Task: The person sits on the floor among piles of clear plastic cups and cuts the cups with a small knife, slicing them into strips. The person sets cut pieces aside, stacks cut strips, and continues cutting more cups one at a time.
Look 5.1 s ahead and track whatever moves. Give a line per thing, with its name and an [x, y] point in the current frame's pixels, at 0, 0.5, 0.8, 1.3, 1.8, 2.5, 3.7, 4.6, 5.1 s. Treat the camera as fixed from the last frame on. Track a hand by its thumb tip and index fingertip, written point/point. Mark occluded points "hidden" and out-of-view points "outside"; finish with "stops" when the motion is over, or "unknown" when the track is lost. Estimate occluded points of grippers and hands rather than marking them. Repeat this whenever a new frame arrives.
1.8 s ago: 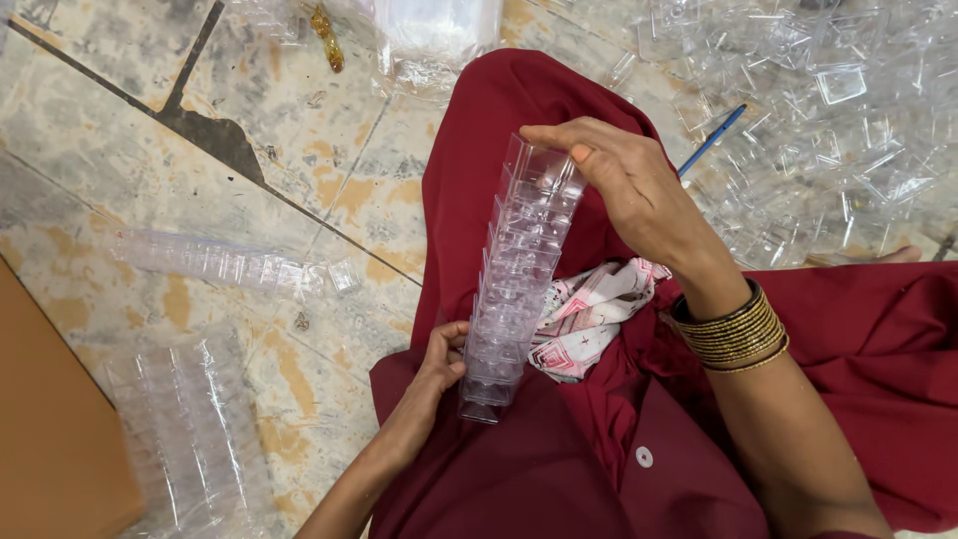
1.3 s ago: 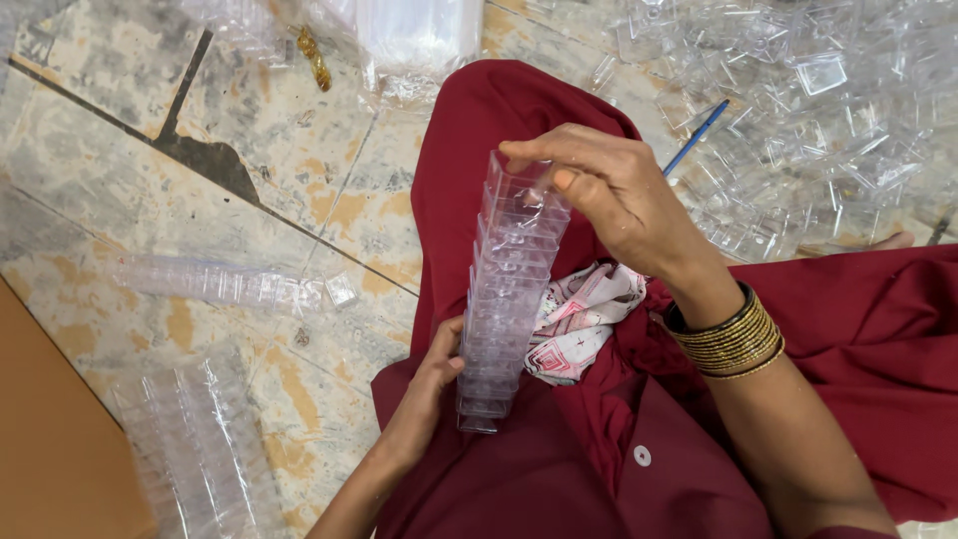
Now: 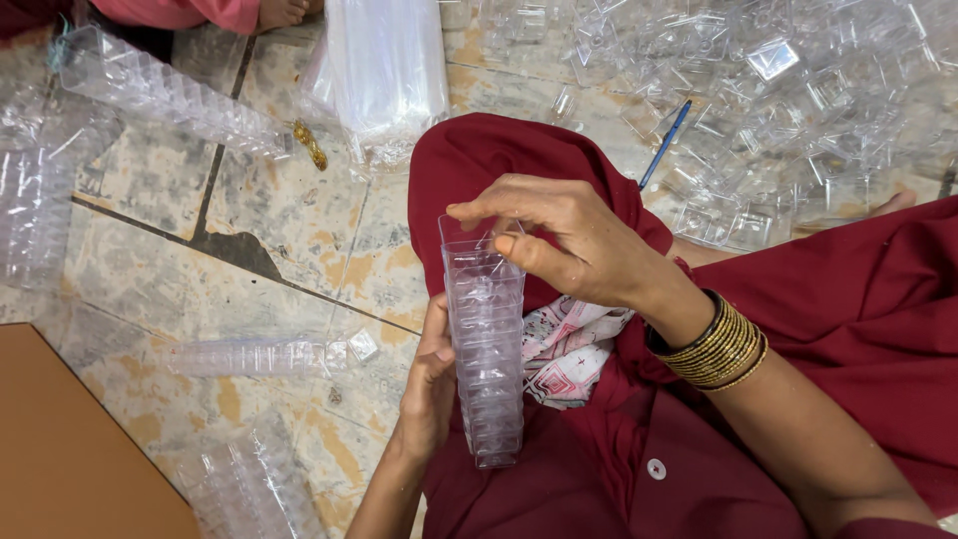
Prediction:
long stack of nested clear plastic cups: [486, 344] [482, 354] [479, 366] [481, 368] [391, 348] [350, 231] [381, 188] stops
small blue utility knife: [665, 144] [665, 144] [665, 144] [665, 144] [665, 144] [665, 144] [665, 144] [680, 51] outside
left hand: [446, 342]/[478, 296] [437, 330]/[466, 276] [429, 331]/[465, 272] [449, 328]/[391, 238] [464, 370]/[418, 319] [466, 245]/[431, 223] [494, 199]/[488, 185] outside outside
right hand: [493, 244]/[459, 214] [490, 265]/[454, 226] [488, 283]/[451, 236] [491, 289]/[453, 239] [348, 325]/[291, 247] [274, 261]/[240, 228] [619, 151]/[619, 134] [672, 80]/[692, 47] outside

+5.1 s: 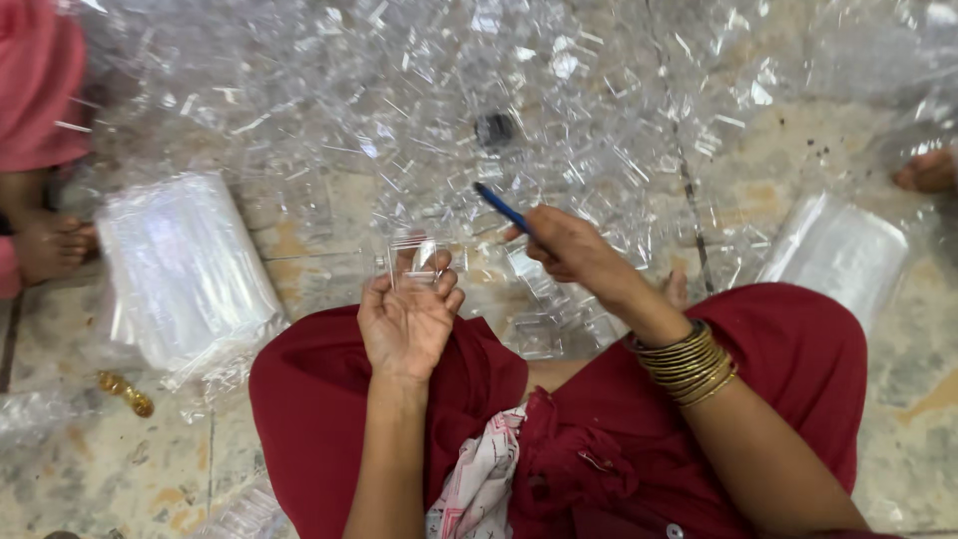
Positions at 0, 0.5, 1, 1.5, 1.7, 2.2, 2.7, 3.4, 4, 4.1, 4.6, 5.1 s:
small blue utility knife: [512, 216] [496, 217] [516, 194] [509, 223] [515, 226] [519, 246] [500, 240] [466, 268] [511, 265] [497, 281] [476, 310] [441, 319]
small clear plastic cup: [418, 264] [464, 220] [456, 264] [462, 275] [448, 274] [455, 262] [412, 292] [424, 291] [397, 297] [399, 298] [405, 314] [419, 325]
small clear plastic cup: hidden hidden hidden hidden [490, 245] [491, 261] [413, 262] [414, 273] [380, 281] [383, 282] [392, 297] [405, 307]
left hand: [386, 275]/[415, 242] [427, 200]/[452, 187] [443, 250]/[463, 255] [441, 260]/[462, 272] [448, 261]/[455, 275] [461, 257]/[444, 247] [356, 259]/[421, 222] [372, 289]/[392, 243] [374, 274]/[371, 246] [357, 278]/[371, 245] [355, 287]/[384, 259] [367, 297]/[397, 264]
right hand: [533, 227]/[514, 236] [492, 191]/[506, 195] [494, 214]/[488, 207] [500, 247]/[506, 253] [506, 250]/[515, 252] [520, 254]/[526, 242] [486, 256]/[475, 252] [476, 280]/[465, 291] [510, 258]/[481, 260] [514, 258]/[484, 270] [495, 319]/[479, 320] [469, 330]/[466, 332]

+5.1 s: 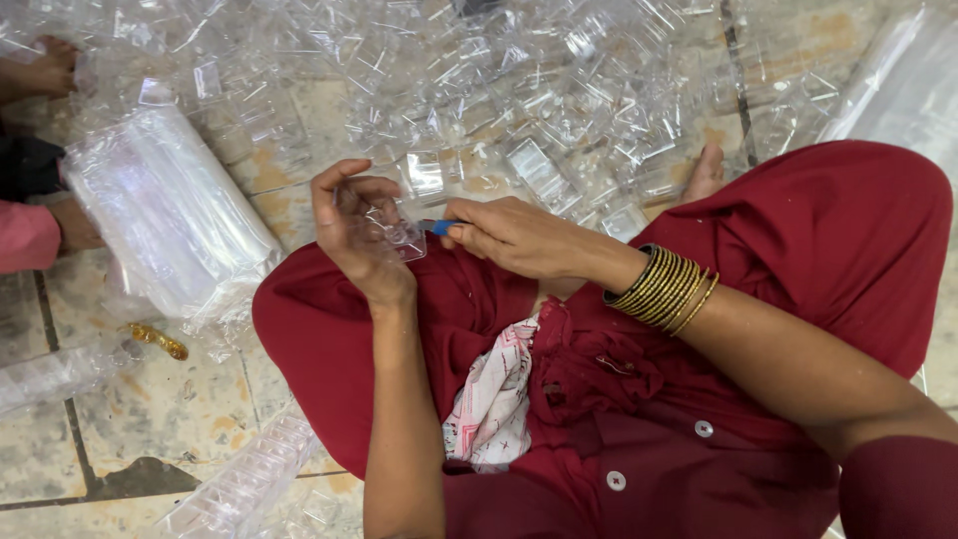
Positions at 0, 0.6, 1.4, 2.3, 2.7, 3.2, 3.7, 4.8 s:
small blue utility knife: [446, 228] [466, 238] [462, 251] [455, 236] [457, 257] [466, 242] [501, 216] [496, 280]
small clear plastic cup: [394, 234] [416, 235] [409, 234] [399, 242] [401, 242] [396, 243] outside hidden
small clear plastic cup: [374, 216] [399, 217] [394, 217] [383, 217] [386, 222] [376, 229] outside hidden
left hand: [323, 209]/[361, 168] [357, 202]/[390, 167] [338, 219]/[377, 174] [313, 243]/[351, 192] [316, 246]/[352, 196] [310, 247]/[339, 196] outside unknown
right hand: [452, 233]/[454, 237] [441, 279]/[496, 257] [436, 282]/[497, 266] [428, 273]/[470, 258] [428, 272]/[469, 276] [443, 267]/[434, 252] [488, 256]/[473, 193] [468, 370]/[454, 335]

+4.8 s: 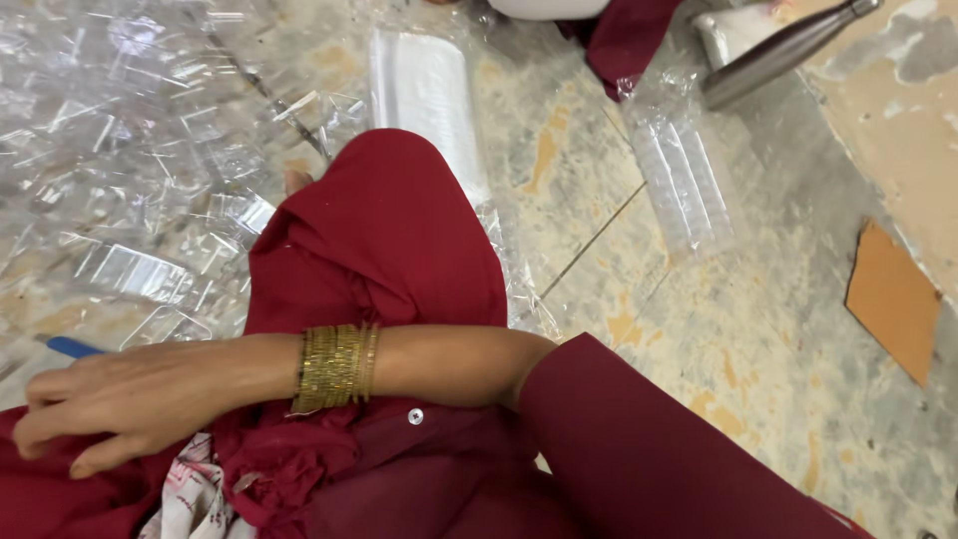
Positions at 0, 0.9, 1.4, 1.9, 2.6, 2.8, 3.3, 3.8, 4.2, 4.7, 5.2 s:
long stack of nested clear plastic cups: outside outside outside outside outside outside outside [414, 390] [300, 501] [293, 510] [261, 458]
clear plastic bag with stacked cups: [524, 292] [548, 330] [585, 237] [226, 269] [153, 341] [153, 341] [153, 341] [153, 341] [72, 376] [50, 403] [74, 395]
right hand: [56, 487]/outside [539, 306]/[526, 299] [619, 191]/[608, 218] [172, 221]/[162, 242] outside outside unknown

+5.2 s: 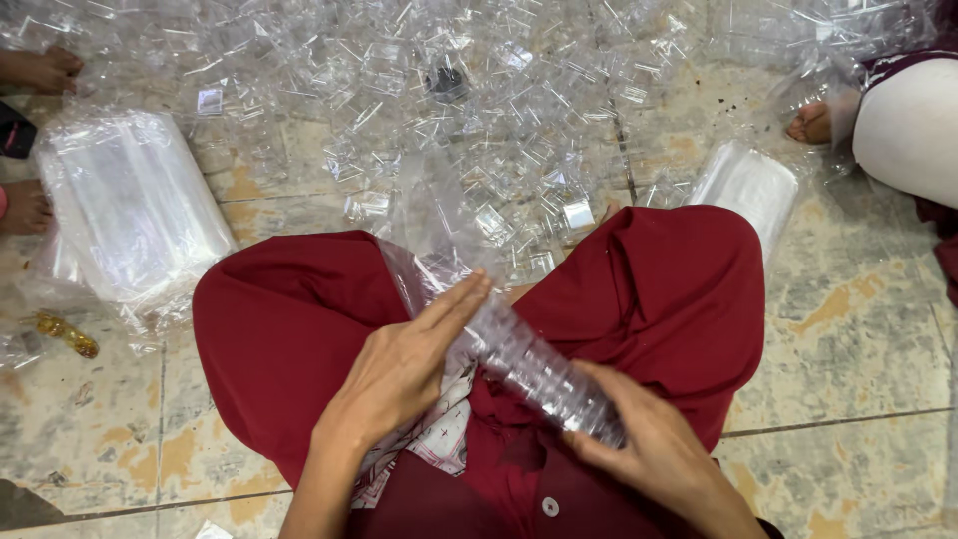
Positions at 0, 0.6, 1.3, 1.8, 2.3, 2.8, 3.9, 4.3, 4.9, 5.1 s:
long stack of nested clear plastic cups: [521, 359] [480, 306] [459, 297] [618, 286] [608, 265] [576, 274] [65, 331] [140, 417] [153, 349] [153, 349]
clear plastic bag with stacked cups: [446, 255] [465, 284] [467, 286] [654, 266] [632, 256] [590, 279] [18, 320] [136, 409] [154, 325] [154, 325]
left hand: [422, 356]/[484, 283] [503, 392]/[560, 327] [457, 360]/[448, 355] [712, 392]/[705, 379] [698, 351]/[695, 338] [696, 393]/[680, 392] outside [193, 405]/[177, 393] [172, 381]/[208, 383] [299, 265]/[310, 265]
right hand: [571, 438]/[578, 353] [535, 383]/[524, 314] [567, 273]/[556, 259] [813, 214]/[797, 207] [798, 274]/[804, 231] [702, 292]/[718, 271] [596, 274]/[569, 246] [542, 323]/[516, 300] [434, 239]/[439, 230] [447, 208]/[448, 206]

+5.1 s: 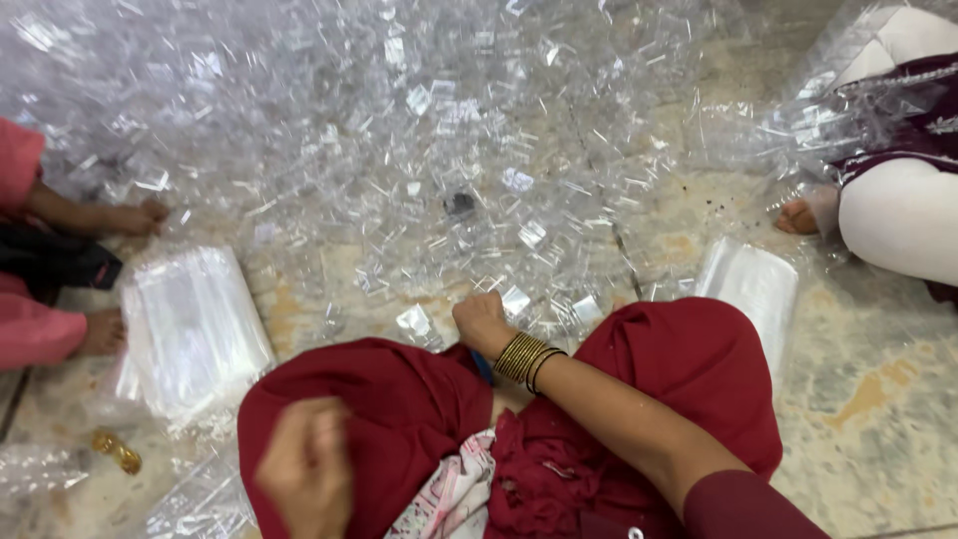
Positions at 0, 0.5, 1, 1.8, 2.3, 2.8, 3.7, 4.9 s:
small blue utility knife: [481, 364] [514, 243] [590, 150] [470, 218] [452, 198] [458, 243] [467, 185] [470, 223]
small clear plastic cup: hidden hidden hidden [433, 228] [431, 268] [377, 244] [435, 281] [433, 301]
small clear plastic cup: hidden hidden hidden hidden hidden [449, 275] [442, 262] [428, 283]
left hand: [324, 411]/[335, 408] [586, 382]/[588, 357] [518, 294]/[517, 286] [420, 215]/[422, 200] [408, 229]/[429, 249] [360, 214]/[373, 211] [434, 241]/[440, 244] [426, 254]/[433, 260]
right hand: [467, 326]/[468, 324] [518, 228]/[520, 231] [595, 163]/[590, 165] [470, 194]/[458, 236] [436, 226]/[438, 199] [465, 284]/[460, 247] [456, 208]/[453, 191] [453, 242]/[448, 238]

